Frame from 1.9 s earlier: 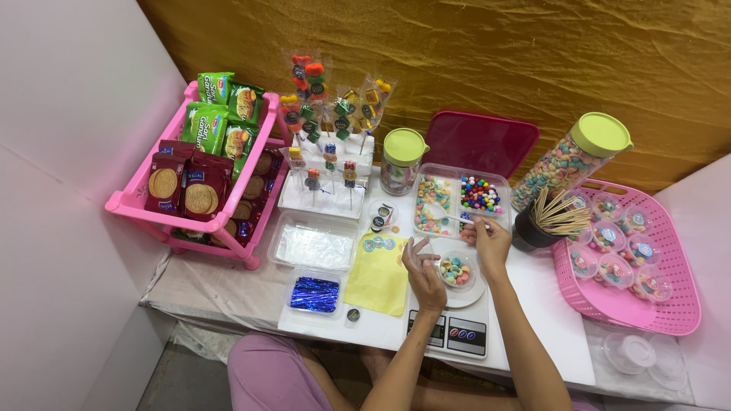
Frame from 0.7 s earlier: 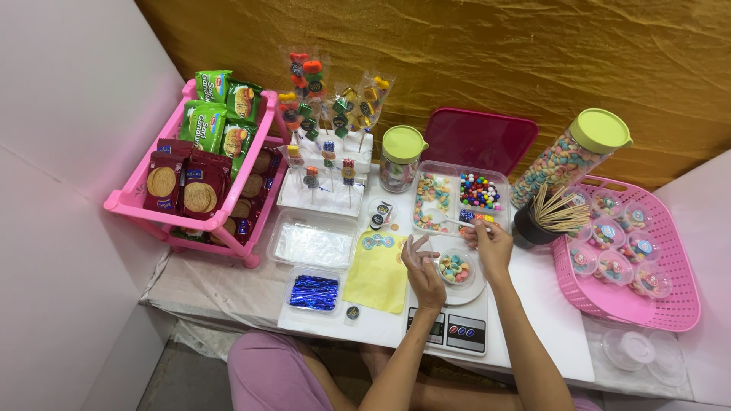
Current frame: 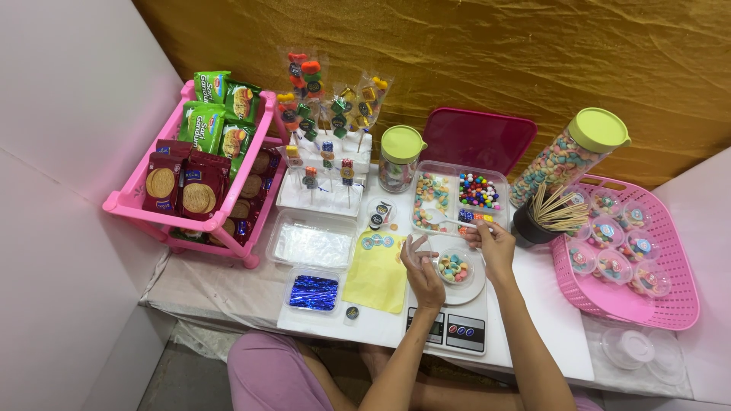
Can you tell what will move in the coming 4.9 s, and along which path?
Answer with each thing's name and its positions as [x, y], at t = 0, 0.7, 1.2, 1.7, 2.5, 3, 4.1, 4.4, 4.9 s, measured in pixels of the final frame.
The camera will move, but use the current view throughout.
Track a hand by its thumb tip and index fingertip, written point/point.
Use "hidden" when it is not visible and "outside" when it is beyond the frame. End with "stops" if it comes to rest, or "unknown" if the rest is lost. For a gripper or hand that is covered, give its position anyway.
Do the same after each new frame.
white plastic spoon: [450, 220] [493, 247] [486, 271] [491, 268] [482, 274] [496, 260] [442, 212] [442, 212] [446, 218]
right hand: [479, 222]/[472, 220] [532, 255]/[524, 251] [523, 280]/[515, 274] [524, 284]/[518, 275] [509, 300]/[503, 288] [523, 274]/[517, 267] [461, 209]/[456, 208] [466, 213]/[461, 210] [472, 219]/[466, 217]

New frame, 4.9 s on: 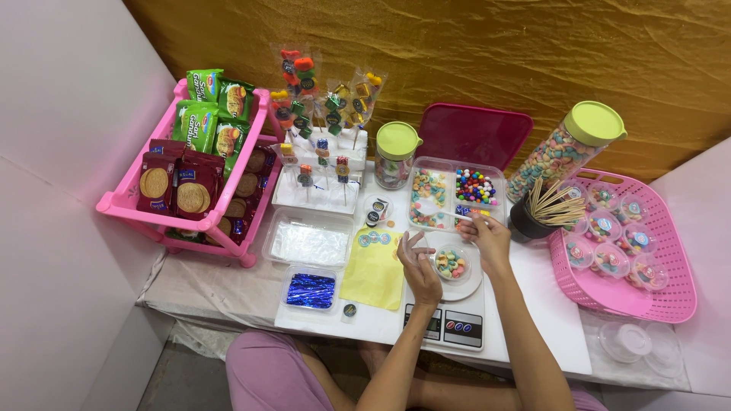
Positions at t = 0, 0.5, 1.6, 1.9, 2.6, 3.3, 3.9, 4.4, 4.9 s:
white plastic spoon: [448, 213] [495, 264] [463, 221] [453, 216] [455, 227] stops
clear plastic cup with hinged lid: [450, 265] [452, 266] [454, 265] [451, 265] [468, 273] [465, 270] [470, 268] [468, 270] [467, 273]
left hand: [422, 256]/[406, 233] [421, 257]/[405, 235] [423, 256]/[407, 234] [421, 255]/[407, 233] [474, 275]/[472, 249] [477, 284]/[464, 242] [461, 263]/[462, 242] [454, 262]/[465, 253] [454, 264]/[466, 253]
right hand: [474, 214]/[467, 213] [537, 270]/[528, 266] [491, 230]/[482, 222] [467, 216]/[469, 211] [506, 279]/[489, 271] [482, 270]/[478, 263] [485, 272]/[485, 265] [485, 261]/[474, 256] [484, 266]/[474, 259]

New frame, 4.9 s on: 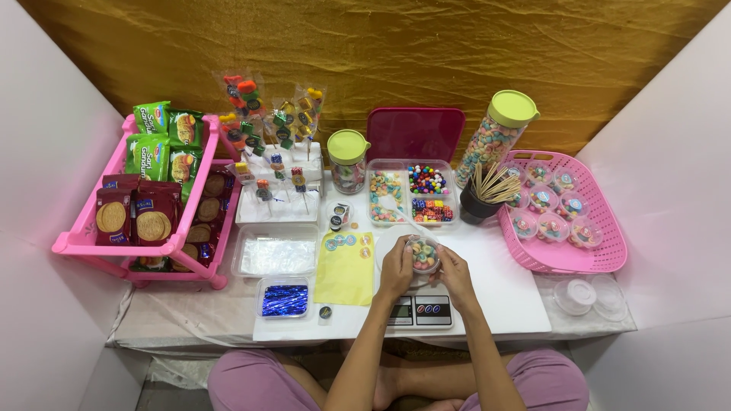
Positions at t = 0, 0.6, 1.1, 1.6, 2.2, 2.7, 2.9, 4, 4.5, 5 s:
clear plastic cup with hinged lid: [423, 256] [433, 255] [587, 230] [572, 255] stops
left hand: [408, 248]/[418, 237] [413, 247]/[422, 235] [425, 253]/[424, 245] [423, 254]/[421, 246] [423, 254]/[422, 247] stops
right hand: [437, 246]/[428, 242] [438, 263]/[441, 243] [591, 239]/[608, 226] [579, 255]/[589, 253] [576, 253]/[594, 249] [561, 255]/[591, 254] [559, 255]/[590, 247] [557, 296]/[597, 291] [559, 294]/[600, 289] [568, 295]/[609, 292]

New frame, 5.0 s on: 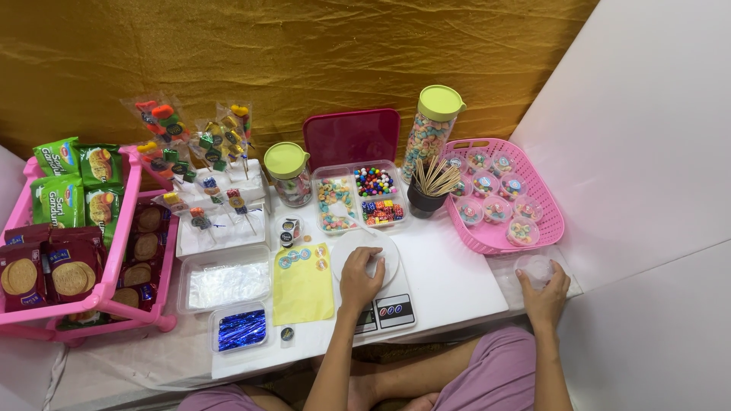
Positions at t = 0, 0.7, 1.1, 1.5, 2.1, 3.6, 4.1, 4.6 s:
white plastic spoon: [356, 220] [356, 220] [356, 220] [356, 220] [356, 220] [355, 226] [362, 217] [405, 197]
clear plastic cup with hinged lid: [533, 271] [530, 272] [536, 272] [559, 265] [407, 251] [369, 267] stops
left hand: [381, 258]/[381, 251] [382, 259]/[380, 252] [381, 259]/[379, 252] [378, 259]/[378, 251] [362, 262]/[371, 247] [342, 258]/[317, 244] [346, 260]/[318, 244] [345, 264]/[319, 248]
right hand: [519, 270]/[553, 261] [515, 271]/[547, 262] [517, 273]/[550, 262] [544, 268]/[583, 259] [428, 246]/[402, 238] [371, 232]/[375, 224] [381, 219]/[377, 211] [415, 201]/[416, 192]

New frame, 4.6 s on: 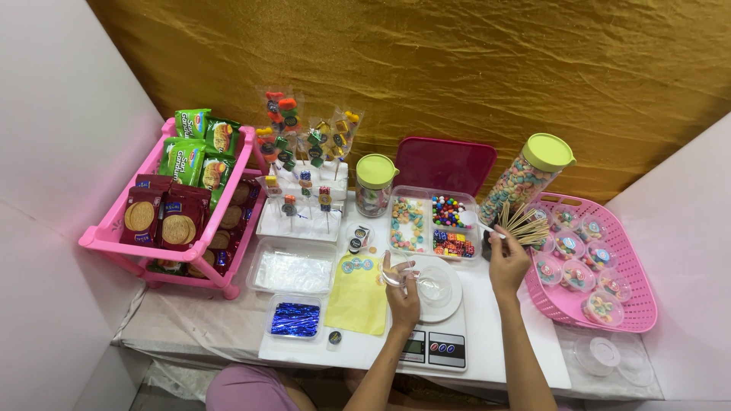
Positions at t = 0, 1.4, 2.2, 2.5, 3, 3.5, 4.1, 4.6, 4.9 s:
white plastic spoon: [487, 227] [476, 230] [464, 288] [486, 282] [471, 229] [465, 230] [471, 240] [463, 291] [480, 261]
small yellow candy ball: hidden hidden hidden hidden hidden hidden [450, 222] [437, 291] [437, 291]
right hand: [495, 234]/[497, 225] [488, 245]/[492, 238] [493, 307]/[492, 297] [502, 296]/[505, 286] [474, 236]/[478, 229] [471, 241]/[474, 233] [493, 256]/[496, 248] [490, 311]/[488, 301] [497, 277]/[500, 269]

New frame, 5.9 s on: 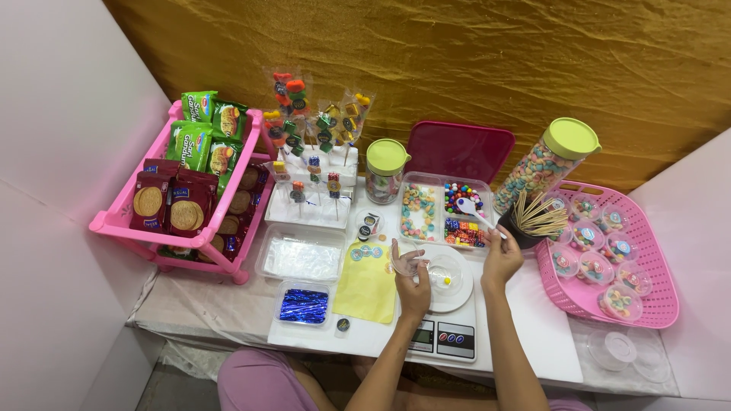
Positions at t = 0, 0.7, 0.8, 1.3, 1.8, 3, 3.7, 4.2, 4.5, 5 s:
white plastic spoon: [481, 218] [475, 280] [482, 280] [489, 221] [472, 212] [473, 282] [485, 215] [479, 209] [476, 211] [475, 213]
small blue candy ball: [461, 203] [441, 275] [445, 286] stops
small red candy ball: hidden hidden hidden hidden [458, 201] [440, 281] stops
right hand: [496, 230]/[499, 223] [499, 298]/[498, 289] [502, 295]/[502, 287] [495, 233]/[499, 225] [481, 223]/[483, 215] [501, 303]/[501, 292] [488, 222]/[491, 215] [481, 218]/[483, 211] [478, 220]/[479, 213] [485, 224]/[486, 215]

